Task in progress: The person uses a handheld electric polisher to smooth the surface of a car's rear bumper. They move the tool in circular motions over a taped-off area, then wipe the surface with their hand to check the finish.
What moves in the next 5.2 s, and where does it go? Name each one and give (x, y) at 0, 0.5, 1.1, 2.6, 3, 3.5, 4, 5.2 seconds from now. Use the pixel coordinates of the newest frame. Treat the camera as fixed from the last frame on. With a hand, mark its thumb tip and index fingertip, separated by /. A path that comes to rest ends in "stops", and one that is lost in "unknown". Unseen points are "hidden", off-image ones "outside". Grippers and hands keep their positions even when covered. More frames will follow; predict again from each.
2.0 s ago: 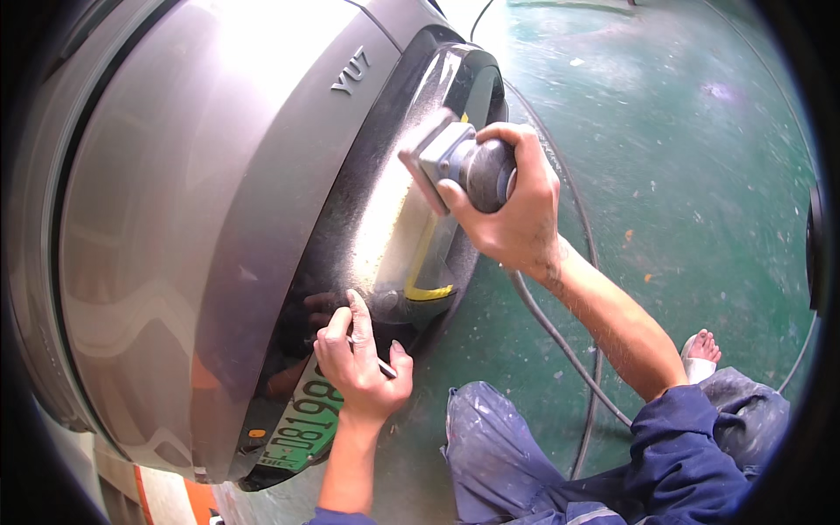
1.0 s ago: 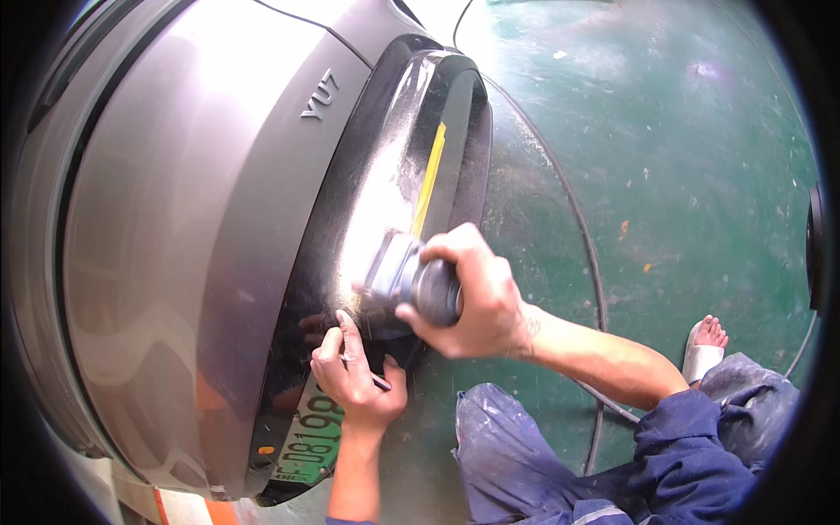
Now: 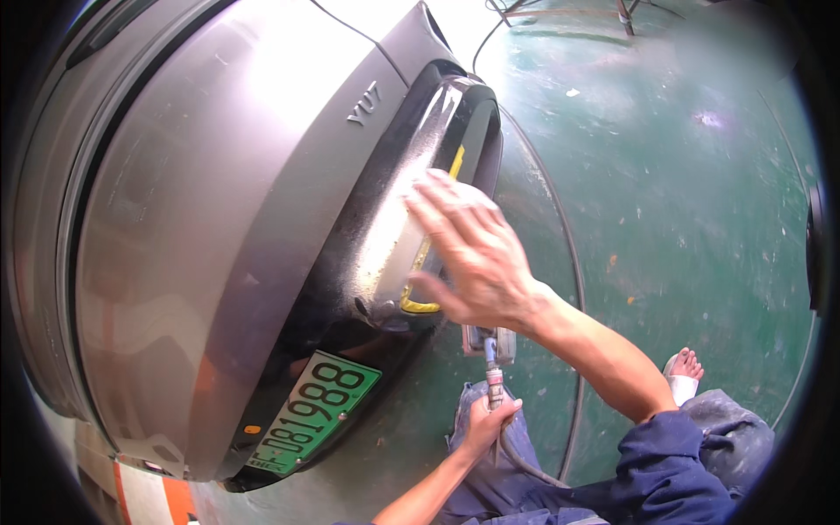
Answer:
pneumatic sander with air hose: (490, 343) (503, 340) (537, 353) (434, 201) (422, 208) (421, 188) (432, 167) (447, 171)
red plastic putty spreader: (497, 446) (510, 441) (526, 447) hidden hidden hidden hidden hidden
left hand: (519, 400)/(506, 413) (530, 399)/(520, 408) (550, 407)/(545, 413) (636, 444)/(647, 423) (628, 436)/(636, 420) (625, 433)/(629, 414) (622, 435)/(626, 414) (615, 427)/(619, 407)
right hand: (414, 288)/(412, 205) (451, 190)/(432, 161) (381, 390)/(361, 347) (426, 207)/(429, 162) (410, 213)/(417, 171) (409, 197)/(415, 153) (419, 182)/(434, 135) (441, 176)/(436, 133)

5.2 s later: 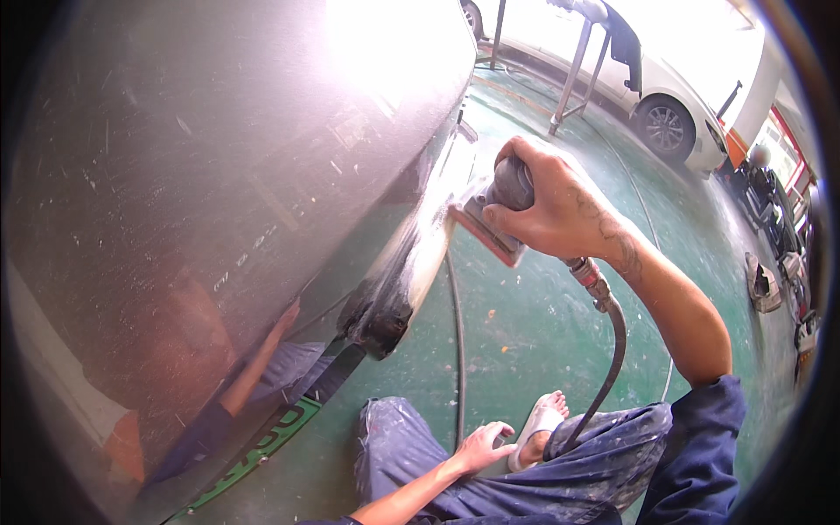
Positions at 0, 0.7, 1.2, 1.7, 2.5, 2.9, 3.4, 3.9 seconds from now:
pneumatic sander with air hose: (500, 206) (503, 190) (486, 227) (477, 247) (461, 251) (456, 286) (454, 293) (507, 197)
right hand: (496, 208)/(503, 170) (497, 201)/(509, 164) (484, 238)/(493, 191) (462, 260)/(491, 200) (461, 275)/(485, 209) (447, 316)/(475, 253) (450, 326)/(476, 260) (497, 200)/(530, 168)

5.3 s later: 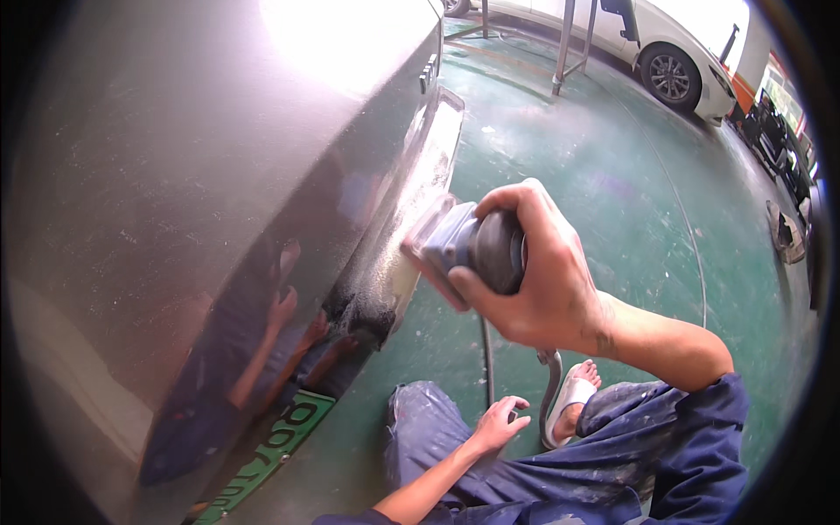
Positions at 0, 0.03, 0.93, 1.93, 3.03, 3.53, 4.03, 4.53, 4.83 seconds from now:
pneumatic sander with air hose: (463, 248) (462, 260) (453, 307) (461, 230) (475, 209) (485, 183) (477, 191) (475, 181) (471, 190)
right hand: (462, 279)/(486, 208) (459, 292)/(480, 220) (455, 344)/(470, 273) (461, 261)/(468, 194) (480, 209)/(486, 159) (482, 187)/(490, 142) (481, 198)/(490, 152) (459, 201)/(483, 149) (453, 211)/(482, 157)

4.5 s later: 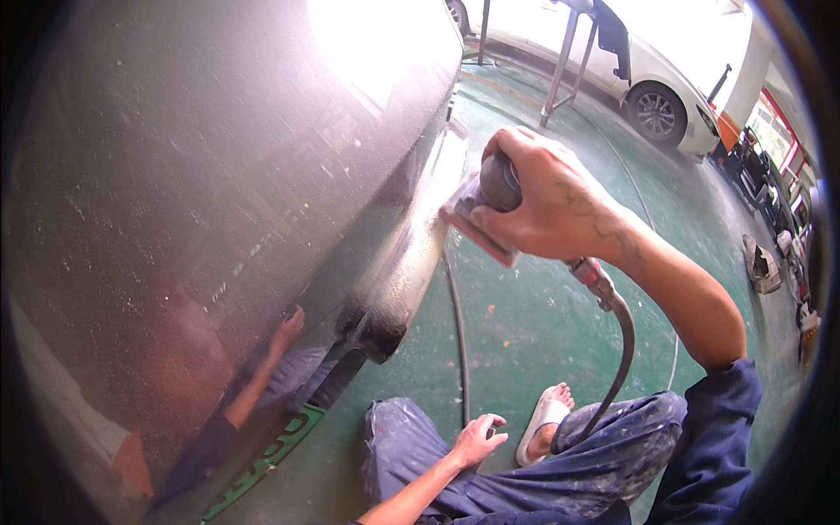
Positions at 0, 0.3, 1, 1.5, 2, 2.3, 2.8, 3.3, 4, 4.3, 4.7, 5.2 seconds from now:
pneumatic sander with air hose: (484, 202) (481, 211) (467, 234) (473, 237) (468, 237) (460, 240) (494, 184) (453, 315) (468, 282) (490, 195) (460, 266) (483, 216)
left hand: (504, 435)/(500, 422) (505, 436)/(501, 422) (505, 436)/(500, 424) (504, 435)/(500, 422) (502, 435)/(498, 421) (502, 434)/(498, 421) (502, 434)/(498, 421) (500, 437)/(497, 424) (497, 437)/(494, 424) (493, 435)/(490, 422) (482, 438)/(479, 427) (472, 438)/(467, 419)
right hand: (468, 220)/(493, 174) (464, 229)/(493, 181) (455, 255)/(489, 200) (470, 259)/(478, 195) (456, 255)/(485, 194) (452, 263)/(484, 200) (483, 202)/(513, 165) (461, 340)/(471, 269) (469, 300)/(485, 242) (489, 202)/(507, 176) (459, 283)/(483, 245) (479, 215)/(494, 202)

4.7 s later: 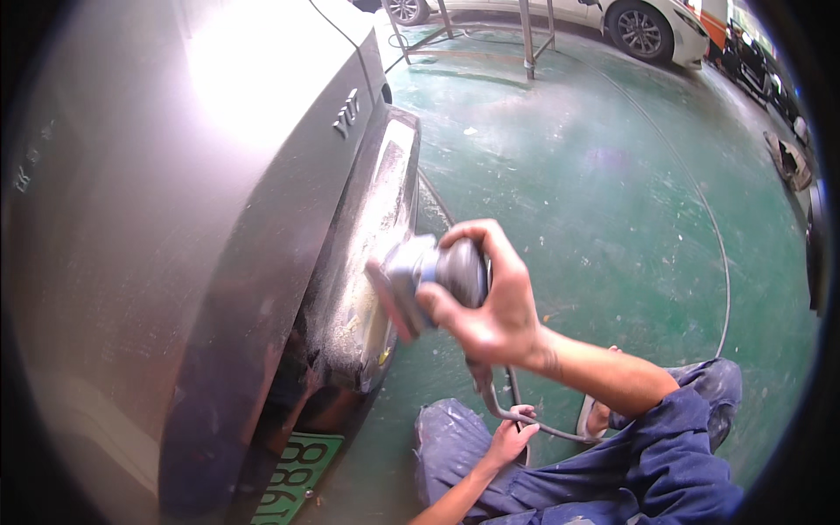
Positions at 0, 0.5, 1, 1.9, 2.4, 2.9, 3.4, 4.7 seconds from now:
pneumatic sander with air hose: (427, 277) (452, 210) (425, 265) (440, 212) (415, 358) (441, 254) (439, 298) (458, 215)
red plastic putty spreader: (521, 433) (518, 438) (462, 461) (434, 481) (436, 479) (440, 483) (439, 483) (436, 477)
left hand: (535, 425)/(532, 414) (527, 426)/(520, 407) (469, 456)/(441, 426) (411, 472)/(400, 453) (414, 468)/(404, 449) (416, 471)/(406, 452) (420, 472)/(408, 453) (429, 463)/(415, 443)
right hand: (428, 296)/(449, 246) (444, 211)/(464, 189) (430, 281)/(450, 236) (438, 224)/(461, 183) (407, 386)/(436, 329) (436, 275)/(465, 224) (430, 329)/(465, 272) (451, 228)/(476, 202)

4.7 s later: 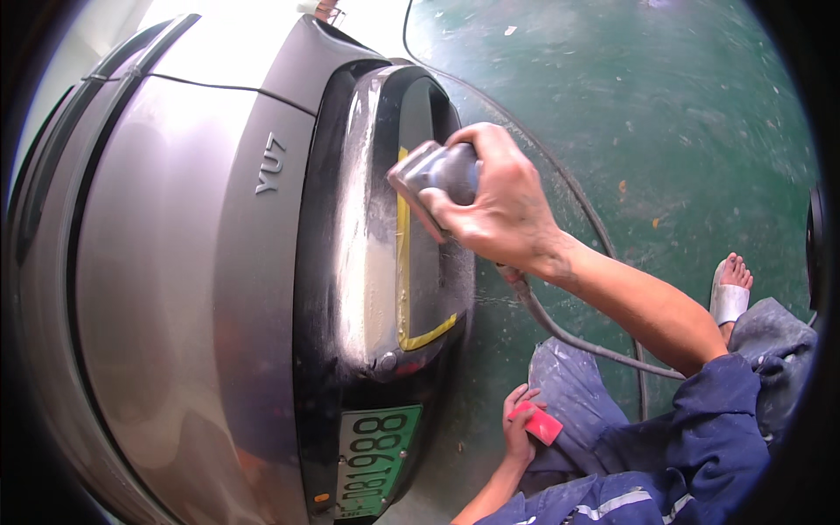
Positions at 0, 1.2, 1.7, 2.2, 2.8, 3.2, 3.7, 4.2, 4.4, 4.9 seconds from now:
pneumatic sander with air hose: (437, 180) (568, 318) (575, 313) (569, 327) (576, 314) (587, 313) (582, 322) (601, 317) stops
red plastic putty spreader: (538, 423) (582, 420) (581, 416) (580, 413) (587, 410) (591, 409) (595, 409) hidden hidden hidden
left hand: (529, 409)/(523, 387) (595, 378)/(587, 390) (590, 371)/(589, 383) (592, 372)/(583, 386) (601, 368)/(590, 383) (602, 366)/(601, 379) (609, 367)/(599, 381) (605, 382)/(604, 376) (614, 380)/(612, 385) (618, 389)/(615, 394)
right hand: (431, 200)/(457, 153) (368, 199)/(359, 134) (382, 478)/(324, 447) (380, 237)/(363, 175) (395, 238)/(367, 198) (412, 425)/(376, 392) (404, 229)/(390, 165) (369, 329)/(369, 250) (362, 393)/(367, 312) (381, 355)/(368, 286)

